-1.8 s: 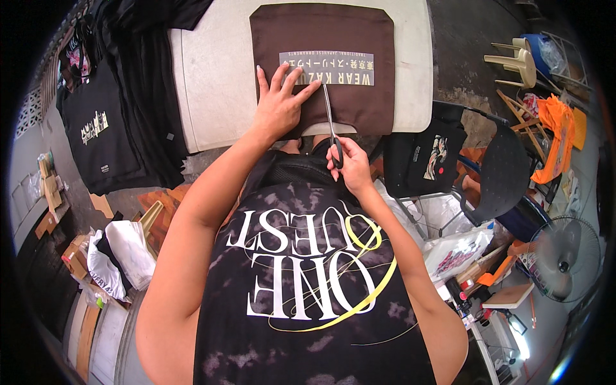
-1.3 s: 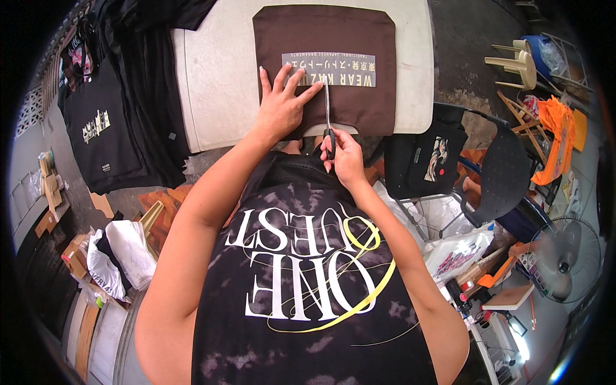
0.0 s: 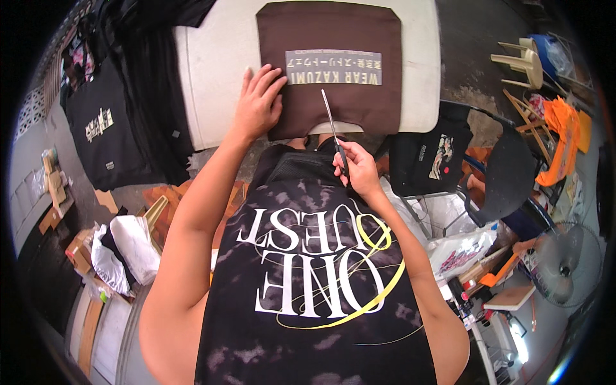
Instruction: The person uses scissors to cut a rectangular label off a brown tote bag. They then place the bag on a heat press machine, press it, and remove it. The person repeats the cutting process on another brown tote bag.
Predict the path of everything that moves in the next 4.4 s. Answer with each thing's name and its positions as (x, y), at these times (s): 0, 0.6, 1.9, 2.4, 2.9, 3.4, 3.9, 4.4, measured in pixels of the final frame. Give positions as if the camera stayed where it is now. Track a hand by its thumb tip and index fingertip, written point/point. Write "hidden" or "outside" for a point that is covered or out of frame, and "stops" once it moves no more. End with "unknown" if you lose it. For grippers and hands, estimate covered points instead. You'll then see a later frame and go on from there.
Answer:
brown tote bag with printed label: (332, 67) (332, 67) (332, 67) (332, 67) (289, 16) (370, 54) (389, 249) (420, 282)
black-handled scissors: (335, 135) (306, 129) (306, 114) (308, 114) (381, 147) (434, 214) (438, 208) (476, 270)
left hand: (276, 95)/(286, 77) (279, 98)/(295, 82) (281, 100)/(297, 80) (280, 95)/(294, 78) (263, 23)/(258, 21) (347, 40)/(371, 34) (315, 240)/(319, 240) (431, 248)/(437, 257)
right hand: (338, 153)/(333, 142) (306, 149)/(302, 139) (305, 134)/(301, 121) (310, 135)/(305, 124) (371, 176)/(379, 168) (425, 220)/(428, 223) (433, 213)/(436, 213) (402, 288)/(431, 267)

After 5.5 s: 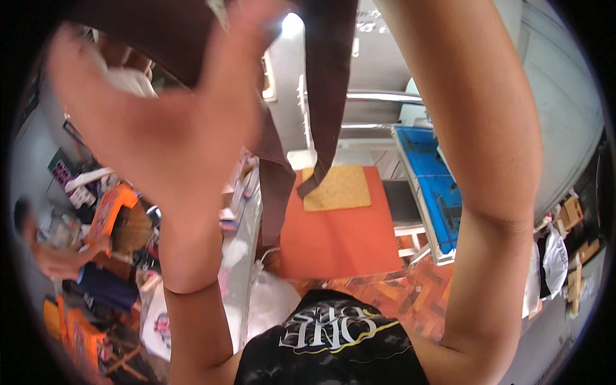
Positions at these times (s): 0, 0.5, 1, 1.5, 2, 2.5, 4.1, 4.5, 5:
brown tote bag with printed label: (183, 34) (336, 33) (329, 78) (335, 193) (334, 180) (326, 177) (326, 177) hidden hidden
black-handled scissors: (222, 338) (222, 338) (222, 338) (222, 338) (222, 338) (222, 338) (222, 338) (222, 338) (248, 307)
heat press head with blue platen and control box: (438, 183) (438, 183) (438, 183) (438, 183) (438, 183) (438, 183) (384, 154) (380, 155) (385, 165)
left hand: (212, 2)/outside outside (257, 82)/(254, 71) (293, 178)/(291, 178) (301, 157)/(295, 155) (322, 166)/(321, 158) (283, 264)/(280, 257) (288, 303)/(284, 298) (227, 312)/(220, 319)

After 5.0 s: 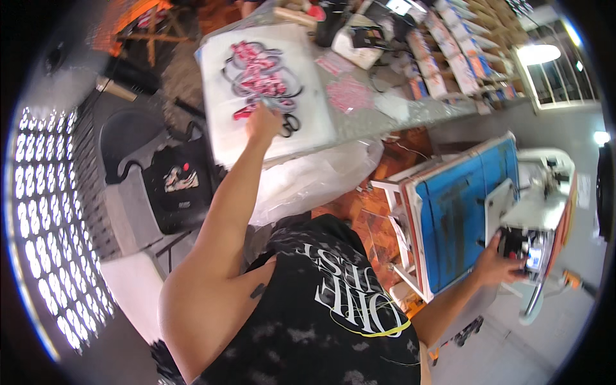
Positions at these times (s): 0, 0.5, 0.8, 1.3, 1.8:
black-handled scissors: (283, 118) (301, 105) (388, 128) (562, 224) (562, 224)
heat press head with blue platen and control box: (493, 214) (499, 211) (506, 210) (496, 210) (496, 210)
left hand: (276, 113)/(263, 110) (308, 93)/(307, 93) (551, 159)/(553, 127) (577, 143)/(577, 132) (260, 212)/(259, 209)
right hand: (499, 231)/(529, 255) (491, 220)/(526, 239) (491, 213)/(522, 233) (485, 198)/(517, 212) (477, 240)/(497, 239)

